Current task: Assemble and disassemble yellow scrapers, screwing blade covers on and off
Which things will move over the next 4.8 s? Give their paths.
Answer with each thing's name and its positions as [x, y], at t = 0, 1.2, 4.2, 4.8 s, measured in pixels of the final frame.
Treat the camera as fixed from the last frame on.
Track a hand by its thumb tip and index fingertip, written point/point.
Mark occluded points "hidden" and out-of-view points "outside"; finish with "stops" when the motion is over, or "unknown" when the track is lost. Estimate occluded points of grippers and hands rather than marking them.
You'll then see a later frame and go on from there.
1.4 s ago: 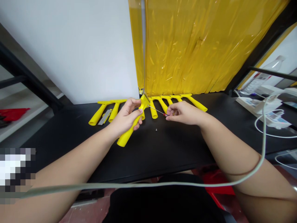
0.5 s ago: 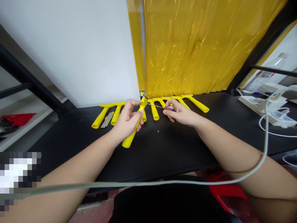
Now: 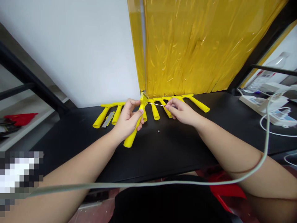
red-handled screwdriver: [163, 106] [163, 105] [173, 126] [173, 126]

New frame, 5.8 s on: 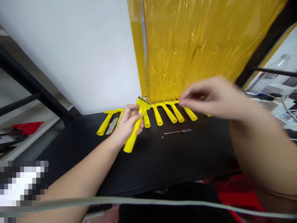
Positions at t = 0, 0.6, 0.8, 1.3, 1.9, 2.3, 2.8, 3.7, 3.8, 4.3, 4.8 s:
yellow scraper with blade: [137, 125] [136, 127] [140, 132] [144, 136] [145, 139] [144, 137] [138, 131] stops
red-handled screwdriver: [178, 132] [178, 132] [178, 132] [178, 132] [178, 132] [178, 132] [179, 131] [168, 118] [168, 117] [166, 113] [165, 114]
small silver screw: [163, 137] [159, 138] [156, 121] [157, 119] [159, 122] [157, 120] [149, 112] hidden hidden hidden hidden
left hand: [144, 114]/[137, 109] [145, 116]/[142, 110] [151, 120]/[149, 114] [156, 125]/[155, 119] [159, 128]/[157, 122] [156, 126]/[154, 120] [149, 119]/[145, 113] [150, 119]/[146, 112] [150, 119]/[146, 113] [148, 117]/[145, 111] [148, 117]/[144, 112]
right hand: [182, 103]/[179, 101] [162, 137]/[160, 141] [159, 122]/[158, 123] [159, 120]/[159, 119] [160, 124]/[165, 115] [162, 123]/[164, 113] [187, 133]/[187, 131] [172, 124]/[173, 122] [171, 123]/[173, 121] [166, 112]/[170, 116] [165, 111]/[167, 120]

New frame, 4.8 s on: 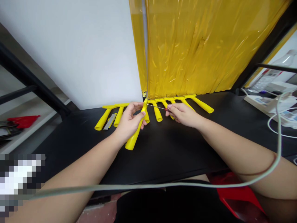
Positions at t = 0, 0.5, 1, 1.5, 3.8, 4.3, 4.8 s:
yellow scraper with blade: [139, 125] [139, 125] [138, 124] [138, 123] [134, 109] [136, 111] [134, 111]
red-handled screwdriver: [165, 109] [164, 108] [164, 110] [165, 109] [153, 123] stops
left hand: [147, 112]/[143, 107] [147, 112]/[143, 107] [146, 113]/[142, 108] [146, 114]/[144, 109] [138, 111]/[137, 106] [140, 117]/[141, 116] [135, 113]/[137, 111]
right hand: [166, 106]/[167, 116] [165, 109]/[166, 112] [166, 108]/[165, 115] [166, 105]/[166, 113] [152, 127]/[145, 121] stops

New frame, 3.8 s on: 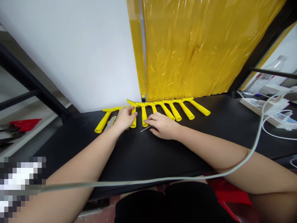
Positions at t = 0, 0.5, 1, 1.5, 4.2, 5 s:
red-handled screwdriver: [151, 126] [151, 127] [151, 127] [154, 123] [163, 144] [163, 144]
yellow scraper body: [119, 112] [119, 112] [119, 112] [119, 117] [151, 133] [154, 140]
left hand: [138, 114]/[136, 109] [139, 119]/[140, 118] [135, 116]/[137, 114] [123, 116]/[122, 113] [151, 138]/[152, 132] [130, 121]/[125, 117]
right hand: [151, 129]/[144, 123] [151, 129]/[144, 122] [151, 129]/[144, 122] [153, 125]/[147, 118] [177, 129]/[171, 125] [164, 140]/[161, 138]

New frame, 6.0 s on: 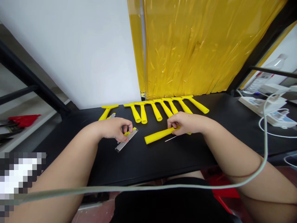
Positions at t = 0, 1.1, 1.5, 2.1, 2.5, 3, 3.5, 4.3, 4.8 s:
yellow scraper body: [165, 133] [174, 131] [174, 131] [174, 131] [174, 131] [174, 131] [170, 123] [134, 99] [130, 105]
metal scraper blade: [127, 140] [141, 140] stops
yellow blade cover: [129, 133] [144, 135] stops
left hand: [127, 142]/[130, 135] [118, 143]/[122, 134] [132, 140]/[131, 136] [143, 121]/[141, 116] [144, 123]/[139, 115] [145, 122]/[142, 114] [143, 121]/[142, 112] [138, 113]/[135, 112] [136, 117]/[127, 116]
right hand: [176, 133]/[173, 132] [181, 135]/[178, 129] [180, 135]/[176, 129] [179, 136]/[175, 128] [178, 136]/[174, 128] [177, 135]/[175, 131] [173, 127]/[171, 123] [172, 110]/[170, 109] [172, 117]/[168, 113]

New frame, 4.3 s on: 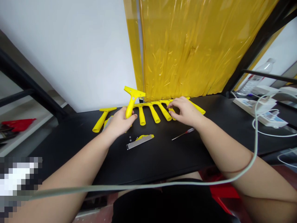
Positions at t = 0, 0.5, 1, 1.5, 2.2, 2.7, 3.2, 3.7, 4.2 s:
yellow scraper body: [132, 102] [128, 108] [127, 107] [130, 107] [134, 106] [137, 109] [134, 111] [126, 103] [137, 112]
left hand: [136, 116]/[133, 115] [134, 120]/[125, 119] [134, 117]/[126, 118] [136, 119]/[128, 117] [142, 115]/[132, 112] [142, 117]/[133, 116] [139, 120]/[131, 117] [129, 106]/[126, 113] [141, 113]/[139, 116]
right hand: [170, 112]/[168, 111] [170, 120]/[166, 116] [164, 121]/[159, 115] [158, 125]/[152, 120] [158, 126]/[151, 120] [158, 127]/[151, 120] [158, 127]/[151, 120] [153, 131]/[147, 126] [154, 140]/[152, 141]

